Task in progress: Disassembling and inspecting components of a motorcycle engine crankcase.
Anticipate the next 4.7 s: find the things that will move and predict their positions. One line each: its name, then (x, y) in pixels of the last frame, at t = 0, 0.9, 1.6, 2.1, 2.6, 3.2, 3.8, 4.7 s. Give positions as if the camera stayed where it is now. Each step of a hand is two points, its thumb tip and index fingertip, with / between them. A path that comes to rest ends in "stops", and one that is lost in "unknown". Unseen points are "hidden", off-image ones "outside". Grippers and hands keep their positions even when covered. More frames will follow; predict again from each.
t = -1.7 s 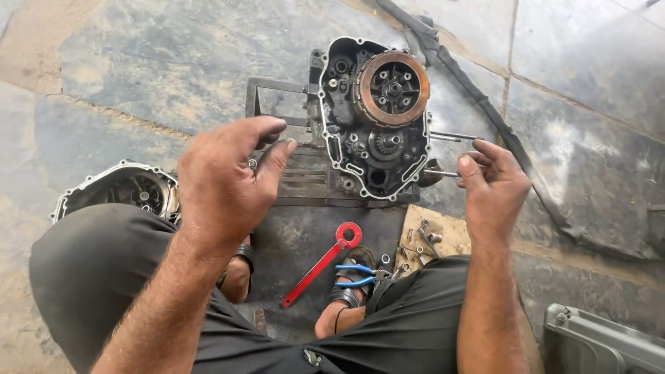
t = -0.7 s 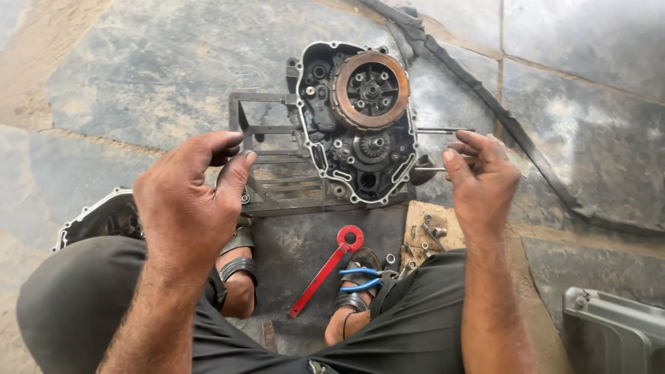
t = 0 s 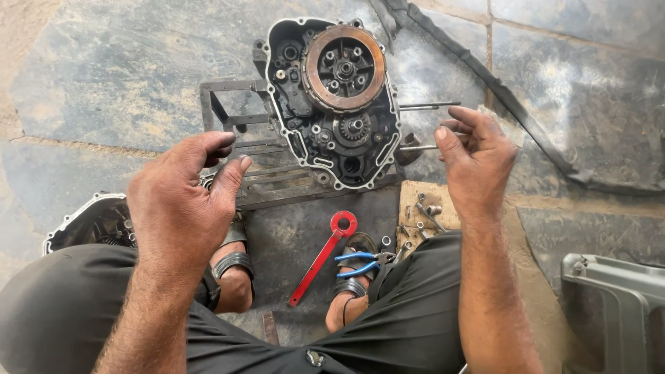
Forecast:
red clutch holder tool: (323, 257) (331, 232) (325, 235) (306, 217) (308, 59) (285, 93) (278, 84) (275, 60)
left hand: (246, 162)/(230, 140) (339, 234)/(322, 225) (329, 239)/(317, 240) (336, 224)/(328, 212) (306, 79)/(288, 93) (328, 97)/(302, 79) (323, 89)/(300, 75) (305, 54)/(302, 49)
right hand: (440, 131)/(452, 112) (496, 118)/(511, 103) (500, 119)/(511, 104) (506, 121)/(515, 107) (488, 128)/(496, 116) (480, 126)/(489, 112) (471, 131)/(479, 116) (461, 137)/(469, 121)

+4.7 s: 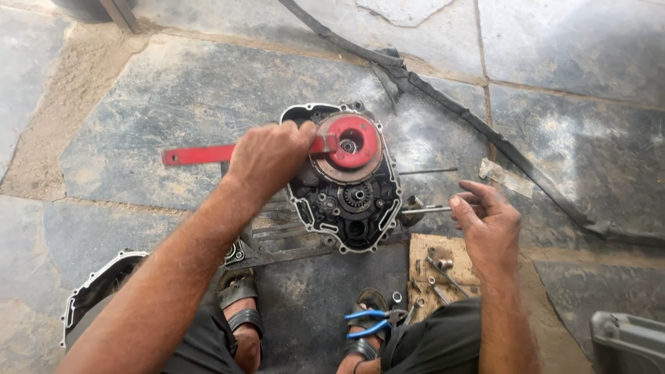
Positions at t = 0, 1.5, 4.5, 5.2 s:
red clutch holder tool: (270, 151) (289, 148) (292, 165) (286, 182)
silver ring spanner: (412, 314) (412, 314) (442, 334) (430, 229)
left hand: (302, 135)/(298, 131) (310, 137)/(311, 123) (316, 153)/(312, 150) (313, 167)/(311, 163)
right hand: (454, 198)/(462, 182) (437, 202)/(448, 183) (444, 347)/(447, 348) (453, 251)/(443, 237)

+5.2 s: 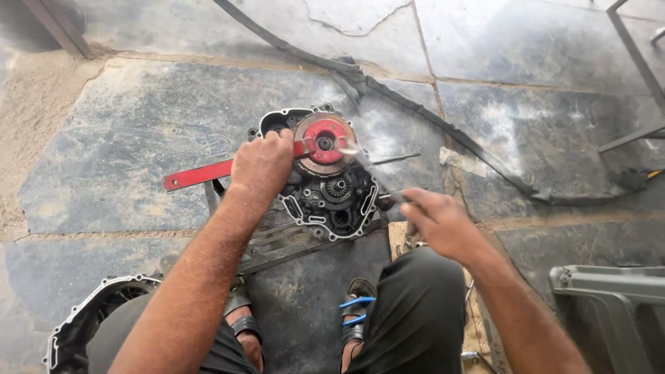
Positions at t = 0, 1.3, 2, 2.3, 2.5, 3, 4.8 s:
silver ring spanner: (393, 191) (389, 191) (392, 198) (388, 202) (384, 200) (380, 192) (413, 322)
right hand: (413, 201)/(404, 193) (390, 199)/(390, 206) (433, 187)/(374, 179) (381, 200)/(374, 180) (375, 191)/(369, 172) (366, 176)/(366, 192) (425, 318)/(432, 306)

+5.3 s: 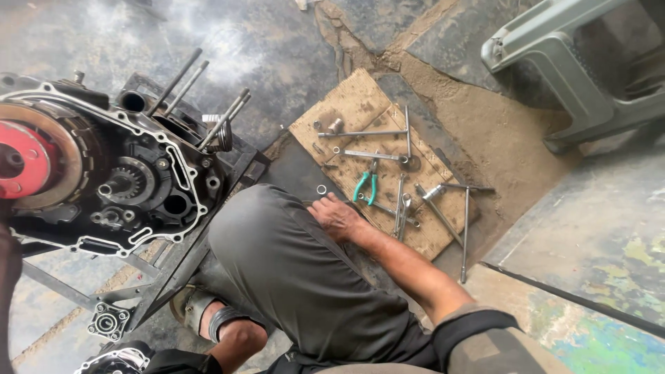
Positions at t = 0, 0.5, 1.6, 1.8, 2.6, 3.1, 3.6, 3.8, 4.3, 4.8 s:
blue-handled pliers: (350, 203) (368, 191) hidden hidden hidden hidden hidden hidden hidden hidden
long silver ring spanner: (341, 212) (341, 212) (341, 135) (257, 152) (177, 188) (173, 133) (168, 164) (175, 165) (80, 97) (154, 151)
right hand: (314, 225)/(317, 214) (367, 214)/(382, 190) (340, 168)/(341, 156) (239, 179)/(243, 157) (135, 224)/(78, 195) (151, 153)/(84, 158) (152, 196)/(101, 164) (125, 216)/(96, 187) outside (82, 150)/(78, 127)

